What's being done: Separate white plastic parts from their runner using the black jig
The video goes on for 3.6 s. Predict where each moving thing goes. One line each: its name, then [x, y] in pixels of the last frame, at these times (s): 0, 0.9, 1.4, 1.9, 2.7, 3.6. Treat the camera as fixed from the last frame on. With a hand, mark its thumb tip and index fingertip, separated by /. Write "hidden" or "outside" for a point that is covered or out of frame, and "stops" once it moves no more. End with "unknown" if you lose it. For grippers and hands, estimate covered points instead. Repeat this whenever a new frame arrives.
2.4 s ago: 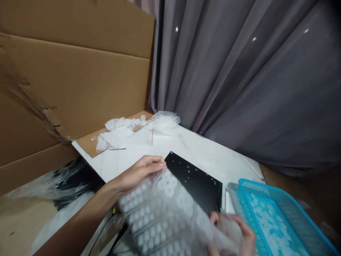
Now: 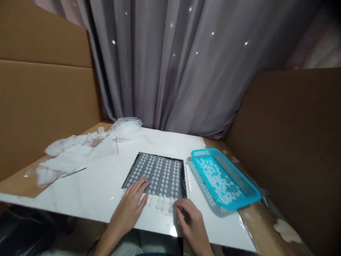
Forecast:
thin white stick tool: [198, 141] [198, 141] [198, 141] [195, 140] [183, 144] [186, 159]
right hand: [180, 208]/[175, 209] [183, 210]/[178, 210] [206, 152]/[201, 150] [196, 138]/[198, 138] [182, 143]/[184, 140] [183, 158]/[185, 166]

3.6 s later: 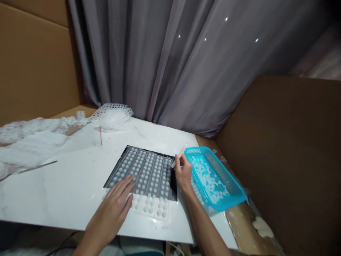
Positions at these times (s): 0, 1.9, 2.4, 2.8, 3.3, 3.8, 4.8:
thin white stick tool: [178, 156] [165, 164] [173, 152] [166, 158] [162, 155] stops
right hand: [176, 156]/[176, 164] [165, 168]/[167, 169] [177, 158]/[174, 161] [170, 162]/[168, 160] [170, 158]/[167, 158] [171, 156]/[167, 154] [171, 154]/[167, 154]

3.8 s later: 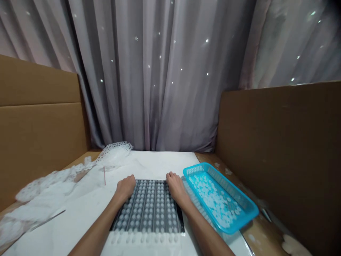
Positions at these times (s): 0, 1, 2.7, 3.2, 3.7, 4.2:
translucent white sheet of round plastic parts: [148, 208] [152, 206] hidden hidden [153, 186] [153, 203]
thin white stick tool: [165, 181] [165, 179] hidden hidden [163, 179] [174, 175]
left hand: [137, 183]/[134, 178] [134, 179]/[134, 174] [135, 180]/[136, 171] unknown

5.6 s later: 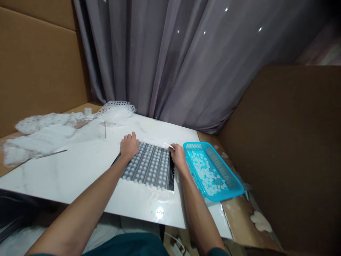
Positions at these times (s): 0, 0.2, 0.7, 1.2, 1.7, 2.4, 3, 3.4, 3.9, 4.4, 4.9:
thin white stick tool: [170, 146] [167, 145] [164, 147] [164, 147] [164, 148] [166, 149] [162, 152] [166, 149] [164, 148] [162, 147] [167, 148]

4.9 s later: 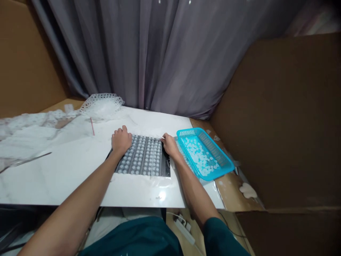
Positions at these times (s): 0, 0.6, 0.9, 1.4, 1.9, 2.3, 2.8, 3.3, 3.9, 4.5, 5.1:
thin white stick tool: [160, 139] [159, 141] [157, 143] [158, 143] [158, 139] [157, 139] [158, 139] [161, 140] [156, 144] [160, 142] [158, 147]
right hand: [163, 138]/[162, 139] [162, 143]/[160, 142] [164, 142]/[160, 142] [163, 142]/[160, 145] [161, 142]/[159, 143] [161, 143]/[161, 143] [160, 142]/[161, 143] [164, 143]/[160, 142] [162, 146]/[159, 145] stops

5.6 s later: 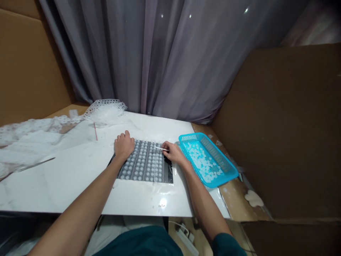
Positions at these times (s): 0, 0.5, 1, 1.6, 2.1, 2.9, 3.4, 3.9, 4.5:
thin white stick tool: [161, 149] [160, 151] [158, 148] [157, 148] [166, 140] [161, 151] [160, 152] [157, 149] [156, 149]
right hand: [165, 152]/[162, 148] [165, 150]/[161, 149] [162, 149]/[160, 149] [165, 151]/[162, 150] [168, 144]/[166, 143] [164, 153]/[161, 152] [164, 152]/[161, 153] [164, 152]/[161, 152] [166, 155]/[162, 154]

